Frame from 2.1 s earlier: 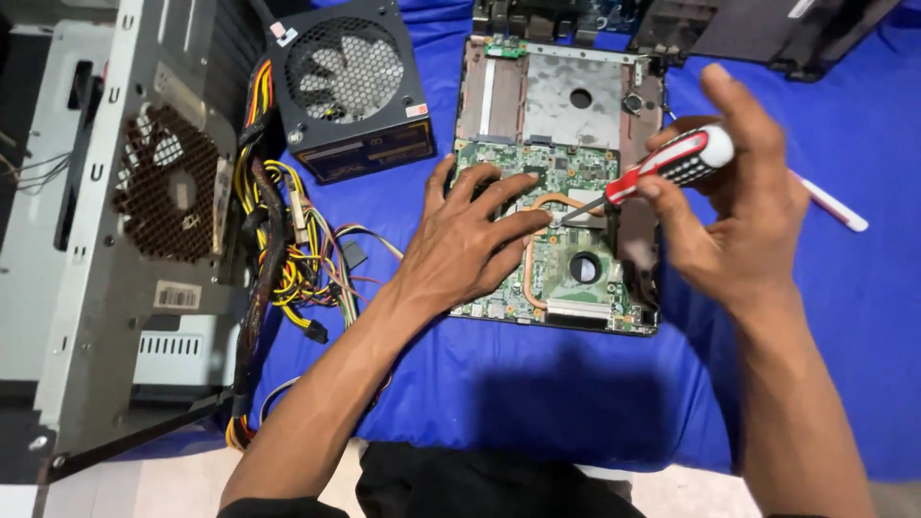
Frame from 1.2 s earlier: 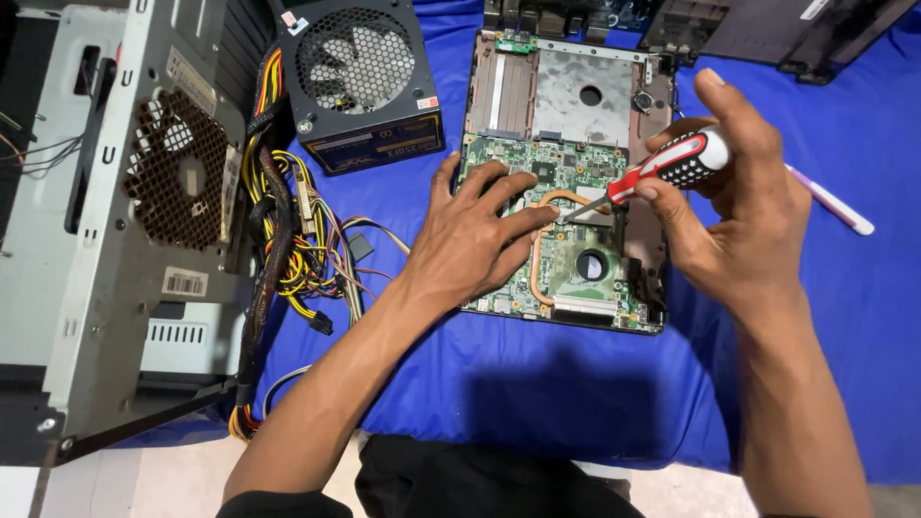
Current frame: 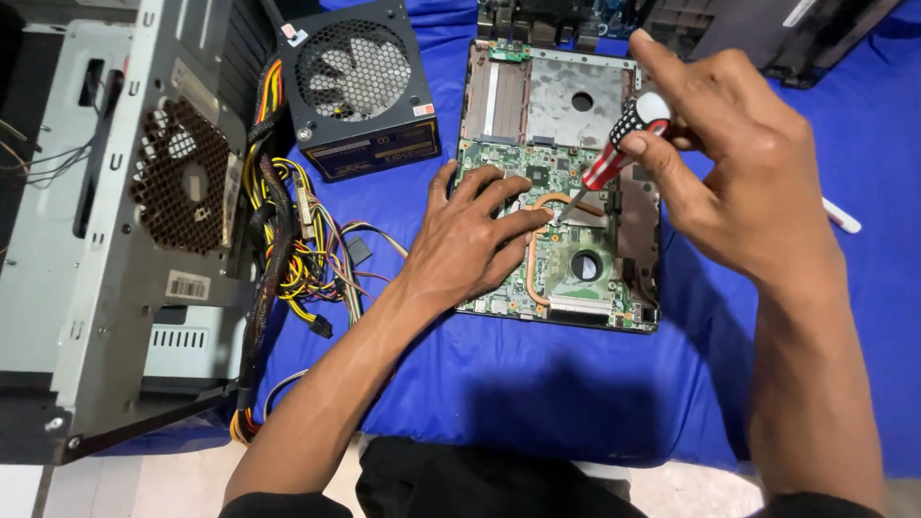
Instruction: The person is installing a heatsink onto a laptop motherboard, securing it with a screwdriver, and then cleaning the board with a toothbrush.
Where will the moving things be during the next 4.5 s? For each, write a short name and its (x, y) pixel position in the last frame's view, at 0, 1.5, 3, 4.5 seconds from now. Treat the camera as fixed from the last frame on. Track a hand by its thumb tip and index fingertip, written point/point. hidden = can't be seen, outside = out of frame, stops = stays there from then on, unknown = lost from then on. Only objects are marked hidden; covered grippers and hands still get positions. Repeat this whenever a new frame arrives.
right hand: (631, 140)/(637, 50) (617, 172)/(614, 51) (604, 147)/(607, 74) (617, 145)/(605, 60)

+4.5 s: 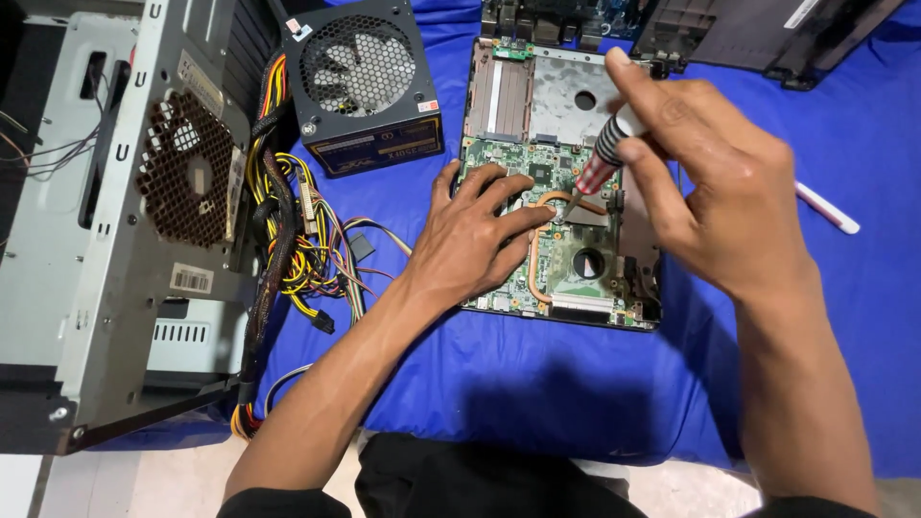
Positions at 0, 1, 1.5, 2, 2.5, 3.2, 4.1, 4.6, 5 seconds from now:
red and white flag-pattern screwdriver: (603, 163) (606, 166) (609, 166) (609, 168) (605, 166) (601, 160) (596, 148) (581, 154) (565, 159)
left hand: (528, 238)/(546, 213) (529, 237)/(545, 215) (526, 239)/(544, 214) (528, 239)/(544, 214) (529, 239)/(544, 215) (529, 238)/(543, 214) (512, 225)/(516, 197) (510, 225)/(510, 205) (511, 224)/(509, 205)
right hand: (624, 144)/(614, 59) (626, 156)/(612, 70) (635, 152)/(624, 62) (637, 163)/(618, 64) (600, 150)/(619, 73) (592, 158)/(606, 75) (604, 139)/(627, 54) (585, 146)/(602, 67) (557, 164)/(573, 69)

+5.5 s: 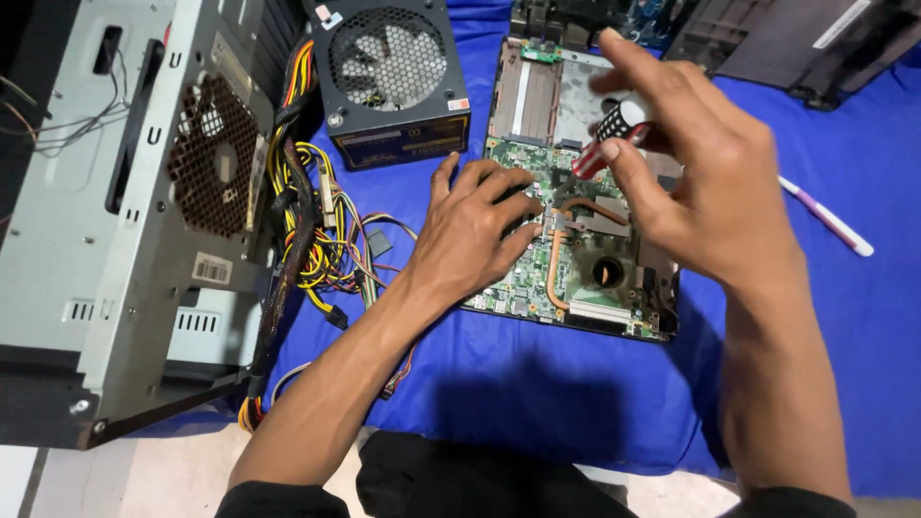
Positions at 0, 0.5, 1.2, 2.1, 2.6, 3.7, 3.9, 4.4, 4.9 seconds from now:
red and white flag-pattern screwdriver: (600, 148) (600, 156) (607, 128) (607, 131) (610, 134) (605, 146) stops
left hand: (532, 232)/(533, 214) (553, 209)/(558, 165) (592, 155)/(606, 113) (587, 153)/(595, 127) (596, 152)/(597, 140) (541, 168)/(568, 146) (535, 179)/(552, 161) (539, 187)/(555, 173) (540, 187)/(552, 176)
right hand: (610, 148)/(607, 35) (606, 132)/(625, 37) (635, 115)/(634, 28) (637, 111)/(631, 34) (610, 121)/(629, 41) (589, 143)/(615, 45) (618, 129)/(631, 49) (623, 116)/(635, 43) (626, 134)/(625, 37)

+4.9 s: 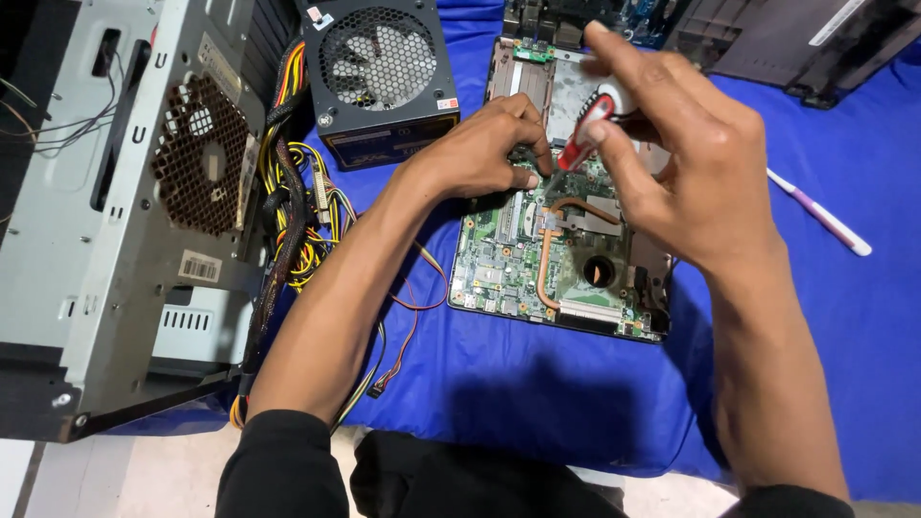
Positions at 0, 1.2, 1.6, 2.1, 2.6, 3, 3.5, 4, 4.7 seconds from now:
red and white flag-pattern screwdriver: (584, 138) outside outside (912, 141) (764, 152) stops
left hand: (529, 185)/(540, 175) (627, 205)/(633, 179) (755, 263)/(756, 259) (682, 151)/(691, 145) (593, 164)/(587, 134) (599, 166)/(594, 142) (598, 164)/(591, 141) (590, 160)/(583, 135) (586, 183)/(595, 140)
right hand: (602, 128)/(594, 29) outside outside outside (840, 134)/(890, 117) (829, 139)/(891, 123) (825, 145)/(892, 126) (804, 155)/(873, 128) (795, 133)/(919, 101)

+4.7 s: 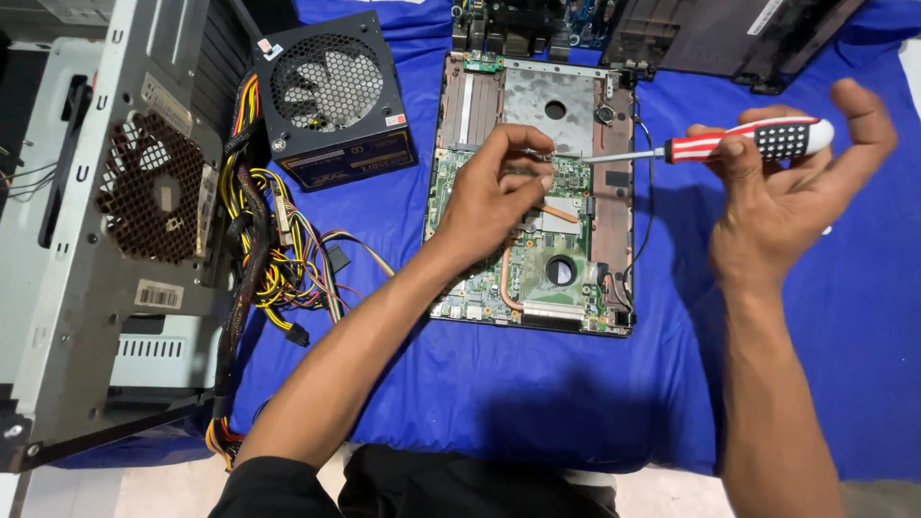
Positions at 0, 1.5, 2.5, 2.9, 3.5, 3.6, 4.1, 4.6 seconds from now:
red and white flag-pattern screwdriver: (702, 147) (677, 172) (688, 168) (688, 171) (686, 170) (686, 170) (683, 171) (678, 173)
left hand: (542, 189)/(545, 147) (540, 208)/(553, 200) (570, 199)/(568, 194) (569, 201)/(567, 197) (570, 202)/(565, 200) (570, 203)/(567, 199) (570, 207)/(569, 200) (553, 198)/(567, 188)
right hand: (732, 127)/(841, 88) (661, 166)/(757, 103) (673, 166)/(770, 106) (679, 168)/(776, 107) (676, 170)/(773, 107) (673, 170)/(771, 106) (670, 170)/(769, 101) (665, 171)/(754, 104)

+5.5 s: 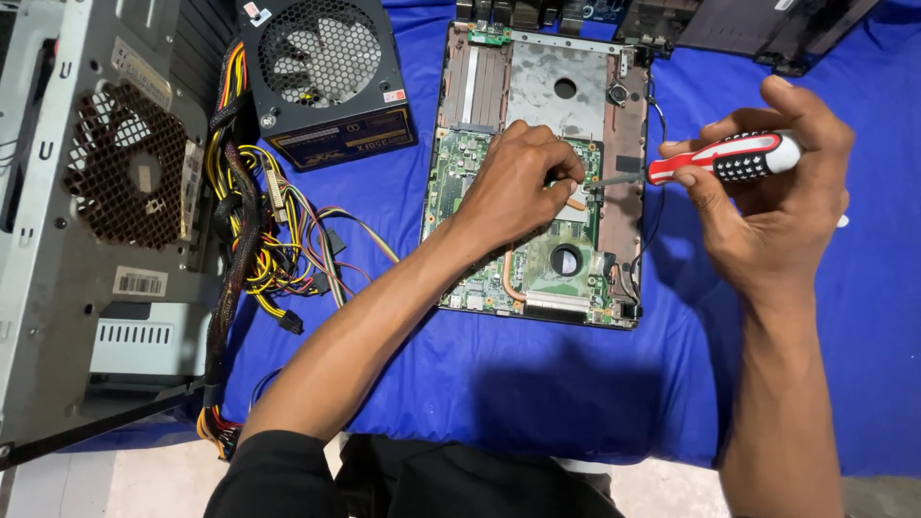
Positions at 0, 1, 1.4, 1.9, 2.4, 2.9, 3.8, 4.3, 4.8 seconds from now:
red and white flag-pattern screwdriver: (696, 164) (690, 167) (681, 170) (651, 143) (654, 129) (646, 129) (642, 141) (629, 125) (638, 125)
left hand: (566, 184)/(577, 179) (567, 184)/(576, 181) (569, 187)/(577, 182) (561, 185)/(579, 185) (511, 133)/(525, 127) stops
right hand: (675, 164)/(773, 92) (663, 169)/(759, 94) (658, 168)/(745, 95) (662, 141)/(683, 31) (699, 109)/(692, 16) (651, 126)/(671, 32) (655, 132)/(679, 57) (665, 124)/(637, 32) (662, 112)/(660, 29)

